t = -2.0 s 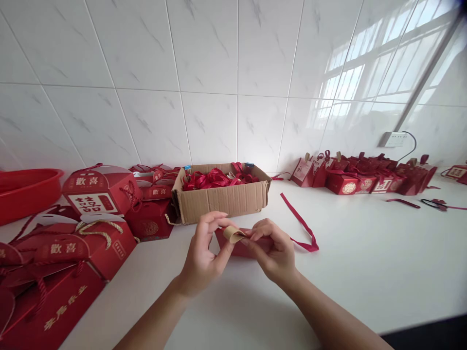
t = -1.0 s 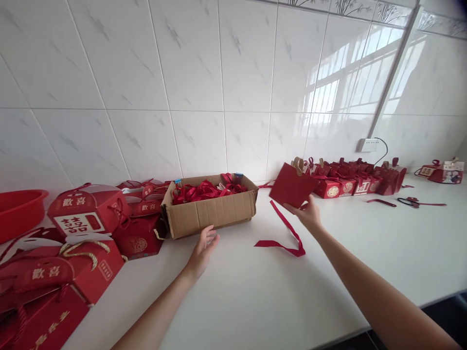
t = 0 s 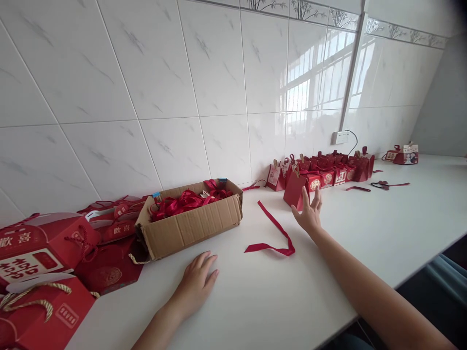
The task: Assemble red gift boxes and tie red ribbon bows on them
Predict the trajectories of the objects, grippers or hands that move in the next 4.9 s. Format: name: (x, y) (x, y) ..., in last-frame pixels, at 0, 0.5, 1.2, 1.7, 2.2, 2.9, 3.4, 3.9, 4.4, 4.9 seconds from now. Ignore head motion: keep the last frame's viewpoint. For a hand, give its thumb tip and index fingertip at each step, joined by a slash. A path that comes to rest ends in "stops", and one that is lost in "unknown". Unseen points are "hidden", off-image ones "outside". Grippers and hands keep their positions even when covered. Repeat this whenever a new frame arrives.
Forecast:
red triangular gift box with gold loop: (296, 191) (298, 191) (302, 190) (414, 232) stops
right hand: (294, 205)/(303, 187) (302, 211)/(302, 188) (305, 214)/(303, 194) (295, 215)/(284, 211) (284, 215)/(285, 211) stops

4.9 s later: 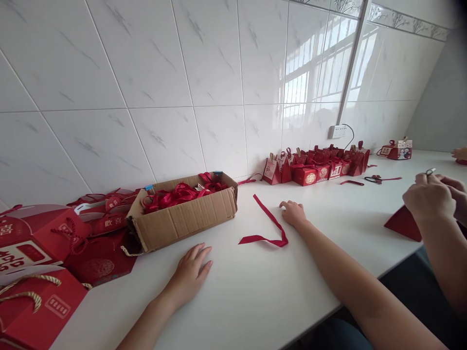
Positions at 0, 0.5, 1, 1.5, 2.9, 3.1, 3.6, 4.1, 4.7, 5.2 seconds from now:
red satin ribbon: (283, 232) (283, 232) (283, 232) (283, 232) (283, 232) (283, 232) (289, 222) (272, 205) (272, 226) (274, 224)
red gift box with red rope handles: (38, 239) (38, 239) (38, 239) (38, 239) (38, 239) (38, 239) (38, 239) (38, 239) (38, 239) (64, 221)
left hand: (209, 261)/(211, 250) (209, 260)/(212, 249) (209, 261)/(211, 250) (209, 261)/(212, 249) (210, 260)/(213, 249) (210, 260)/(212, 249) (175, 237)/(183, 236) (176, 244)/(184, 233) (117, 233)/(116, 225) unknown
right hand: (280, 211)/(281, 206) (280, 206)/(279, 204) (283, 203)/(277, 204) (280, 201)/(277, 201) (275, 215)/(273, 209) (273, 214)/(273, 209) (279, 203)/(280, 204) (267, 214)/(265, 211) (262, 238)/(256, 230) (260, 236)/(255, 228)

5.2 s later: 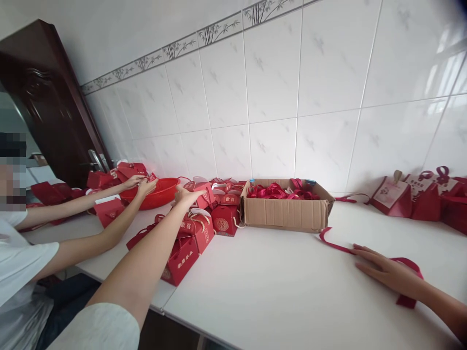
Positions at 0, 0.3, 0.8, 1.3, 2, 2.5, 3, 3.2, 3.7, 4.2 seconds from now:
red satin ribbon: (387, 260) (379, 261) (400, 264) (357, 245) (340, 262) (342, 265) (339, 267) (340, 267) (338, 268) (327, 247)
red gift box with red rope handles: (216, 186) (226, 181) (299, 257) (290, 267) (294, 270) (295, 270) (295, 269) (296, 269) (295, 268) (298, 265)
right hand: (357, 262)/(349, 251) (361, 257)/(361, 260) (337, 233)/(344, 240) (332, 223)/(334, 227) (329, 253)/(341, 249) (332, 254)/(342, 249) (324, 253)/(334, 249) (326, 250)/(336, 247) (315, 252)/(326, 249) (319, 206)/(310, 227)

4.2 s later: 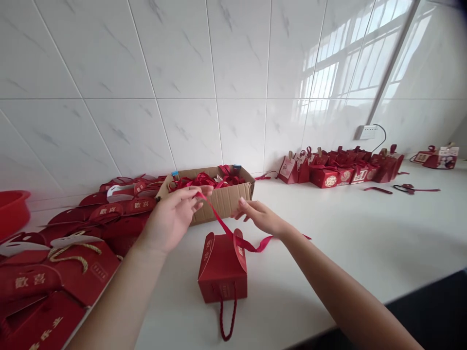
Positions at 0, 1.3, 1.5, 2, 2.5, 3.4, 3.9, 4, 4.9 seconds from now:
red satin ribbon: (244, 243) (229, 245) (231, 251) (234, 250) (203, 253) (217, 245) (217, 246) (218, 245) (211, 244)
left hand: (196, 189)/(199, 193) (192, 245)/(199, 238) (190, 246)/(201, 237) (190, 248)/(200, 241) (154, 232)/(154, 229) (199, 245)/(184, 269) (185, 252)/(180, 273) (183, 259)/(182, 262) (144, 233)/(140, 245)
right hand: (238, 199)/(233, 220) (209, 232)/(213, 230) (209, 244)/(210, 244) (209, 242)/(211, 236) (219, 230)/(221, 231) (241, 251)/(246, 242) (249, 226)/(273, 228) (252, 221)/(275, 221) (260, 196)/(261, 203)

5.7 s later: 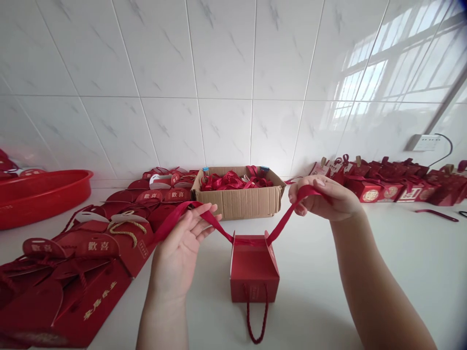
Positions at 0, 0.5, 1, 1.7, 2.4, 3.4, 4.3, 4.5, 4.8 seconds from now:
red satin ribbon: (250, 243) (255, 238) (257, 238) (258, 237) (257, 240) (261, 239) (263, 239) (265, 238) (266, 242)
red gift box with red rope handles: (254, 271) (254, 271) (254, 271) (254, 271) (254, 271) (260, 270) (262, 270) (263, 270) (265, 275)
left hand: (193, 210)/(210, 205) (235, 181)/(240, 179) (240, 174)/(237, 173) (255, 185)/(244, 180) (234, 162)/(236, 179) (250, 166)/(240, 167) (248, 165)/(239, 162) stops
right hand: (314, 180)/(301, 199) (293, 182)/(281, 183) (290, 177)/(285, 174) (292, 177)/(287, 174) (293, 179)/(290, 175) (296, 179)/(298, 165) (297, 178)/(301, 161) (301, 173)/(304, 158) (306, 168)/(306, 154)

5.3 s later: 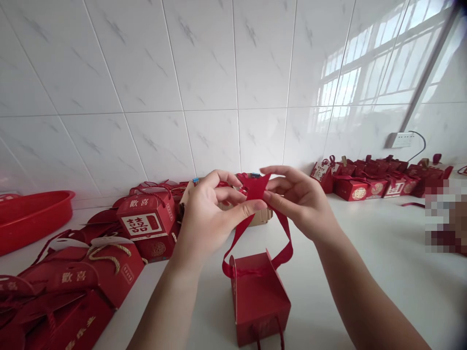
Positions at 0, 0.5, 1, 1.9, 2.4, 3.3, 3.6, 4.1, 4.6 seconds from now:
red satin ribbon: (253, 271) (254, 269) (258, 266) (257, 255) (254, 276) (256, 281) (257, 286) (267, 289) (264, 287)
red gift box with red rope handles: (260, 299) (260, 299) (260, 299) (260, 299) (261, 314) (269, 338) stops
left hand: (264, 204)/(246, 190) (262, 207)/(244, 196) (253, 204)/(241, 192) (235, 197)/(242, 181) (164, 295)/(176, 278) (251, 290)/(239, 284) (252, 298)/(239, 294) (256, 296)/(244, 261) (246, 275)/(245, 266)
right hand: (266, 194)/(260, 173) (259, 208)/(248, 201) (261, 203)/(248, 203) (279, 205)/(266, 202) (340, 263)/(341, 273) (267, 278)/(280, 278) (272, 278)/(292, 288) (289, 284)/(276, 280) (260, 280)/(262, 281)

